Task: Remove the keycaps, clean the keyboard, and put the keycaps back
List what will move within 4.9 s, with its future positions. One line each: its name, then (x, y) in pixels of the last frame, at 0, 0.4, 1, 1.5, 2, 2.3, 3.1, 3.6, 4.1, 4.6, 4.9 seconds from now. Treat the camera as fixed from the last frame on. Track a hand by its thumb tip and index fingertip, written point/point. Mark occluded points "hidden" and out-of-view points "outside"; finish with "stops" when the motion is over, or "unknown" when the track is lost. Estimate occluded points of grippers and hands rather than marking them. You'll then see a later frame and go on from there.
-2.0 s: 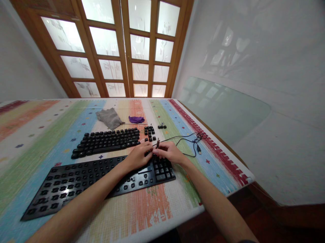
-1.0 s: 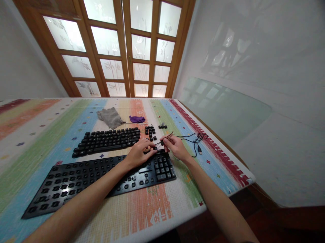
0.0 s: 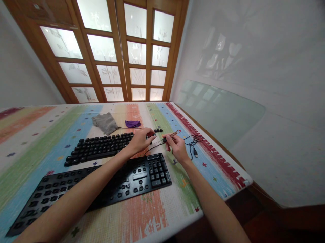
wire keycap puller: (166, 140) (168, 139) (166, 143) (163, 147) (163, 150) (160, 155) (162, 147) (160, 145) (159, 148) (160, 145) (160, 144)
black keycap: hidden hidden hidden hidden hidden hidden (153, 156) (149, 149) stops
left hand: (155, 137)/(154, 136) (156, 136)/(156, 136) (156, 135)/(156, 135) (150, 148)/(150, 151) (152, 155)/(150, 158) (152, 155)/(150, 159) (149, 154)/(153, 155) (151, 152)/(150, 149) stops
right hand: (167, 136)/(163, 138) (169, 135)/(165, 138) (163, 143)/(162, 146) (157, 153)/(158, 155) (158, 153)/(161, 157) (156, 162)/(157, 163) (159, 144)/(159, 148) (162, 145)/(158, 145) (159, 148)/(156, 149) (161, 145)/(157, 146) (161, 144)/(157, 144)

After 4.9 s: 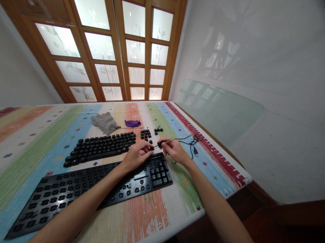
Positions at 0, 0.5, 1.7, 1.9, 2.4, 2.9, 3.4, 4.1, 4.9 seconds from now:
wire keycap puller: (161, 144) (166, 140) (173, 136) (170, 141) (167, 146) (166, 147) (162, 158) (164, 147) (165, 143)
black keycap: (152, 148) (153, 142) (160, 131) stops
black keycap: hidden hidden hidden hidden hidden hidden hidden (159, 156) (155, 149)
left hand: (152, 151)/(153, 149) (153, 145)/(154, 143) (160, 133)/(159, 134) (158, 134)/(158, 133) (155, 158)/(157, 157) (154, 158)/(157, 157) (154, 158)/(157, 157) (152, 160)/(157, 153) (155, 152)/(156, 150)
right hand: (162, 144)/(158, 144) (166, 136)/(164, 140) (174, 132)/(169, 136) (170, 136)/(167, 142) (161, 149)/(165, 154) (162, 148)/(165, 153) (157, 165)/(159, 165) (161, 144)/(160, 149) (166, 139)/(163, 143)

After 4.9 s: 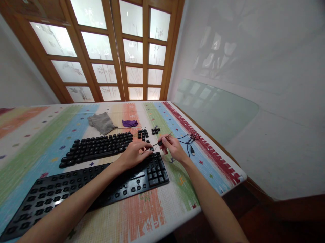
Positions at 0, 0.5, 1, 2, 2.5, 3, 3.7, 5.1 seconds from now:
wire keycap puller: (161, 142) (166, 144) (164, 146) (160, 143) (161, 143) (167, 139) (170, 135) (171, 135)
black keycap: (151, 148) (154, 134) (157, 133) (160, 131) (160, 131) hidden hidden hidden
black keycap: hidden hidden hidden hidden hidden (160, 150) (161, 139) (162, 138)
left hand: (152, 152)/(153, 150) (155, 136)/(156, 134) (158, 135)/(159, 134) (160, 133)/(161, 135) (160, 133)/(160, 133) (161, 132)/(162, 133) (162, 144)/(162, 139) (162, 140)/(162, 138)
right hand: (162, 138)/(159, 142) (162, 144)/(164, 149) (160, 149)/(163, 152) (155, 146)/(161, 151) (156, 146)/(160, 151) (166, 134)/(163, 141) (173, 131)/(168, 134) (173, 130)/(168, 134)

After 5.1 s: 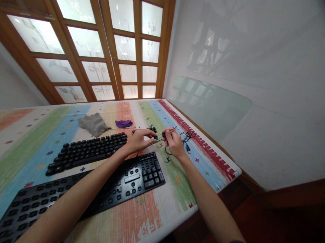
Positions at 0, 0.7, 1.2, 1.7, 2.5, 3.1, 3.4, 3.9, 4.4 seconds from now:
wire keycap puller: (165, 134) (167, 133) (166, 134) (166, 134) (152, 154) (150, 161) (149, 167) (147, 153) (144, 155)
black keycap: (156, 138) (157, 126) (157, 126) stops
black keycap: hidden hidden hidden hidden hidden hidden hidden (142, 172) (140, 162)
left hand: (156, 140)/(157, 138) (157, 128)/(159, 126) (160, 129)/(159, 128) (159, 128)/(159, 125) (138, 155)/(146, 153) (139, 191)/(141, 174) (138, 193)/(141, 175) (137, 190)/(137, 175) (133, 168)/(133, 155)
right hand: (167, 130)/(163, 134) (169, 128)/(165, 133) (167, 129)/(163, 134) (166, 129)/(162, 134) (148, 156)/(149, 161) (144, 167)/(147, 169) (142, 182)/(143, 179) (143, 150)/(146, 157) (146, 155)/(142, 156)

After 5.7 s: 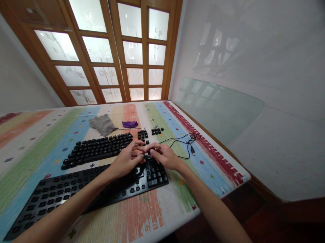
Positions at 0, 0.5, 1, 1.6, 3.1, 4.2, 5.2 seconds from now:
wire keycap puller: (150, 152) (155, 146) (158, 152) (160, 155) (152, 155) (160, 141) (159, 139)
black keycap: (144, 156) (143, 145) (154, 135) stops
left hand: (146, 155)/(145, 146) (146, 147)/(148, 148) (153, 137)/(157, 136) (152, 138)/(157, 136) (153, 136)/(157, 135) (150, 148)/(152, 143) (152, 146)/(151, 144)
right hand: (149, 152)/(146, 153) (154, 145)/(153, 147) (152, 156)/(151, 158) (155, 161)/(158, 164) (148, 161)/(153, 164) (162, 139)/(159, 139) (160, 138)/(158, 139)

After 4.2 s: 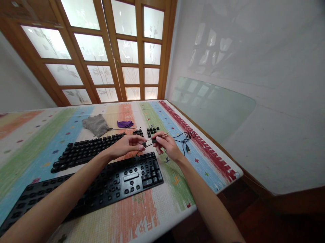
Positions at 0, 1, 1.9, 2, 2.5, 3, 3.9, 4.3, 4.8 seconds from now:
wire keycap puller: (154, 140) (154, 139) (158, 151) (157, 151) (154, 161) (151, 152) (152, 151) (157, 141) (158, 138)
black keycap: (144, 144) (145, 143) (151, 135) stops
black keycap: hidden hidden hidden hidden hidden hidden hidden (150, 152) (148, 143)
left hand: (144, 148)/(146, 142) (146, 146)/(146, 144) (151, 137)/(154, 136) (151, 137)/(154, 136) (153, 137)/(156, 135) (152, 137)/(154, 137) (152, 137)/(154, 136) (151, 133)/(151, 134) (150, 149)/(151, 141)
right hand: (156, 138)/(153, 139) (155, 137)/(152, 139) (151, 156)/(157, 159) (151, 157)/(156, 159) (149, 172)/(151, 170) (146, 159)/(152, 162) (145, 156)/(152, 161) (156, 137)/(155, 143) (160, 134)/(156, 137)

